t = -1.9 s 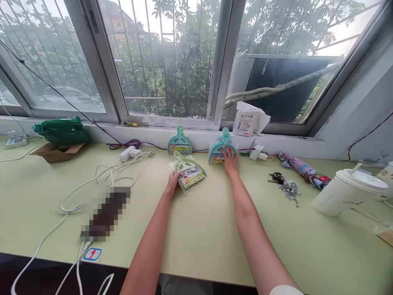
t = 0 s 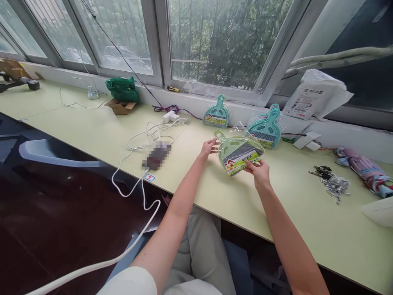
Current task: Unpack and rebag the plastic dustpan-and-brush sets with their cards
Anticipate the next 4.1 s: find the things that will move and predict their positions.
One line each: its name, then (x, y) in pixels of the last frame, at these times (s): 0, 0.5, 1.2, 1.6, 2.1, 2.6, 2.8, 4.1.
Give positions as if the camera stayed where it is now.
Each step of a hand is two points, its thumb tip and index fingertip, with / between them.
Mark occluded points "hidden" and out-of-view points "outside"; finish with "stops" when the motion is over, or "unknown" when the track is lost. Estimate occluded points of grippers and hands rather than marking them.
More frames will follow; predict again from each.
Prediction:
green plastic dustpan: (236, 151) (235, 162) (251, 154) (249, 154) (239, 154) (231, 152) (231, 152) (229, 154)
green brush with grey bristles: (239, 152) (239, 162) (253, 155) (252, 155) (242, 155) (234, 154) (233, 155) (280, 166)
yellow-green printed card: (243, 161) (246, 171) (257, 164) (256, 164) (252, 161) (301, 171) (298, 171) (311, 174)
clear plastic bag: (233, 152) (218, 160) (209, 140) (182, 130) stops
left hand: (217, 138)/(218, 137) (215, 141)/(217, 147) (206, 136)/(200, 135) (190, 131)/(189, 132) (233, 150)/(234, 150) (228, 146)/(227, 148) (228, 146)/(228, 148) (221, 142)/(222, 147)
right hand: (245, 161)/(251, 160) (247, 167)/(250, 164) (258, 165)/(263, 163) (257, 163)/(262, 163) (254, 158)/(255, 162) (307, 174)/(304, 172) (299, 173)/(299, 171) (295, 157)/(281, 159)

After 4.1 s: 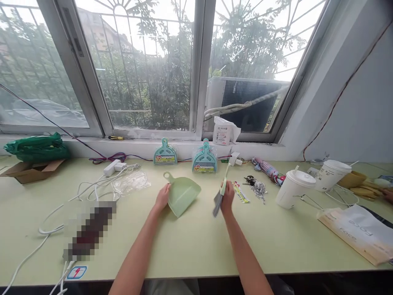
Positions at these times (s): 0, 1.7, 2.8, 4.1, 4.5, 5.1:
green plastic dustpan: (182, 194) (204, 201) hidden (180, 185) (182, 186) (190, 187)
green brush with grey bristles: (221, 193) (208, 199) hidden (184, 187) (185, 188) (192, 188)
yellow-green printed card: (240, 193) (240, 193) (207, 194) (210, 190) (209, 195) (195, 194)
left hand: (172, 185)/(175, 189) (190, 199)/(195, 201) unknown
right hand: (226, 183)/(220, 186) (199, 200)/(197, 199) (212, 192)/(209, 188) (210, 197)/(210, 193) (208, 194)/(207, 194) (190, 197)/(193, 189)

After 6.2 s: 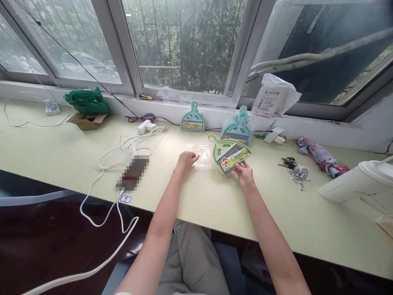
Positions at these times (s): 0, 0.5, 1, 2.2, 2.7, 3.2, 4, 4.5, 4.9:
green plastic dustpan: (228, 153) (228, 156) (220, 161) (224, 149) (225, 149) (228, 147) (214, 154) (222, 154) (209, 145)
green brush with grey bristles: (230, 153) (230, 157) (223, 161) (226, 150) (227, 151) (229, 149) (215, 156) (223, 157) (209, 149)
yellow-green printed card: (235, 159) (236, 161) (228, 162) (230, 157) (230, 158) (232, 156) (216, 160) (223, 161) (208, 154)
clear plastic bag: (200, 157) (204, 157) (187, 149) (223, 143) (227, 146) (229, 150) (214, 155) (223, 156) (209, 147)
left hand: (196, 156)/(194, 158) (199, 163)/(201, 158) (189, 151)/(190, 152) (219, 157)/(220, 154) (218, 156)/(218, 152) (220, 158)/(218, 155) (205, 162)/(206, 159) (212, 171)/(208, 149) (194, 149)/(194, 149)
right hand: (235, 163)/(238, 159) (236, 164)/(238, 160) (229, 167)/(230, 162) (229, 161)/(232, 157) (230, 160)/(232, 156) (230, 159)/(233, 155) (233, 163)/(231, 159) (233, 164)/(235, 159) (217, 154)/(222, 151)

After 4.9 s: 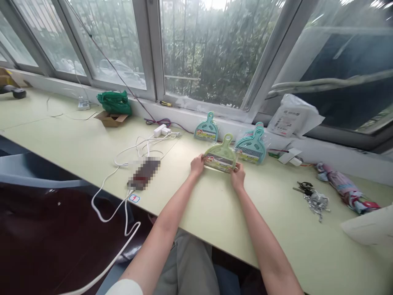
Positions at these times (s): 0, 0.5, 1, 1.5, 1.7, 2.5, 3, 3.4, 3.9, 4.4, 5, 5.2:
green plastic dustpan: (222, 156) (206, 132) (206, 127) stops
green brush with grey bristles: (221, 159) (206, 134) (206, 130) stops
yellow-green printed card: (219, 164) (205, 140) (205, 135) stops
clear plastic bag: (221, 157) (206, 133) (206, 129) stops
light blue plastic dustpan: (251, 147) (251, 147) (251, 147) (251, 147) (251, 147) (250, 144) (223, 158) (210, 157) (210, 155) stops
light blue brush with blue bristles: (250, 151) (250, 151) (250, 151) (250, 151) (250, 151) (249, 147) (223, 160) (211, 158) (210, 156) stops
yellow-green printed card: (247, 157) (247, 157) (247, 157) (247, 157) (247, 157) (245, 155) (222, 168) (211, 165) (210, 163) stops
clear plastic bag: (251, 149) (251, 149) (251, 149) (251, 149) (251, 149) (249, 146) (223, 161) (211, 161) (209, 157) stops
left hand: (206, 157)/(206, 157) (195, 136)/(195, 132) (197, 131)/(196, 128) (192, 133)/(187, 129) (192, 142)/(190, 138) (199, 153)/(200, 153) (216, 156)/(215, 153) (204, 156)/(203, 154) (205, 154)/(202, 151) stops
right hand: (229, 166)/(234, 163) (215, 141)/(217, 136) (212, 137)/(219, 130) (209, 146)/(205, 135) (230, 151)/(233, 142) (262, 159)/(262, 158) (246, 164)/(245, 161) (236, 168)/(233, 164) (245, 159)/(246, 153) (251, 153)/(250, 149) (252, 150)/(251, 145) (252, 151)/(251, 145)

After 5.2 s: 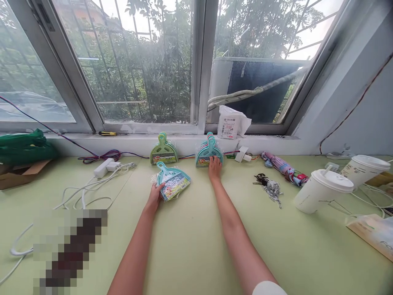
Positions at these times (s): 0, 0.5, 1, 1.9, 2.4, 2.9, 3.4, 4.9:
light blue plastic dustpan: (172, 181) (172, 181) (172, 180) (173, 181) (172, 182) (179, 188) (185, 190) (211, 183)
light blue brush with blue bristles: (173, 182) (173, 182) (174, 181) (174, 182) (173, 183) (181, 189) (185, 191) (211, 184)
yellow-green printed card: (176, 188) (176, 188) (176, 188) (176, 187) (176, 188) (185, 195) (188, 198) (213, 188)
clear plastic bag: (172, 184) (172, 184) (172, 183) (173, 183) (172, 184) (180, 190) (184, 194) (124, 178)
left hand: (166, 182)/(162, 180) (166, 182)/(163, 180) (166, 183)/(163, 180) (166, 182)/(163, 180) (165, 182)/(162, 181) (172, 189)/(171, 186) (177, 192)/(175, 187) (149, 184)/(150, 183)
right hand: (212, 163)/(210, 158) (212, 163)/(211, 157) (213, 163)/(211, 157) (213, 164)/(212, 157) (212, 176)/(209, 169) (199, 194)/(196, 186) (195, 194)/(194, 199) (215, 188)/(218, 185)

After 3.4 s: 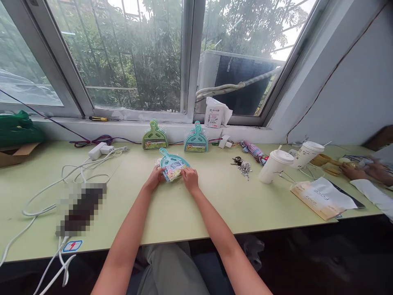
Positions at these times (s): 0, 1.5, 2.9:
light blue plastic dustpan: (173, 166) (194, 160) (183, 178)
light blue brush with blue bristles: (174, 167) (195, 162) (183, 175)
yellow-green printed card: (176, 173) (197, 166) (229, 170)
clear plastic bag: (173, 169) (120, 157) (119, 170)
left hand: (167, 168)/(165, 165) (142, 163)/(143, 163) (176, 167)/(180, 169)
right hand: (182, 170)/(181, 174) (199, 166)/(201, 164) (185, 166)/(186, 170)

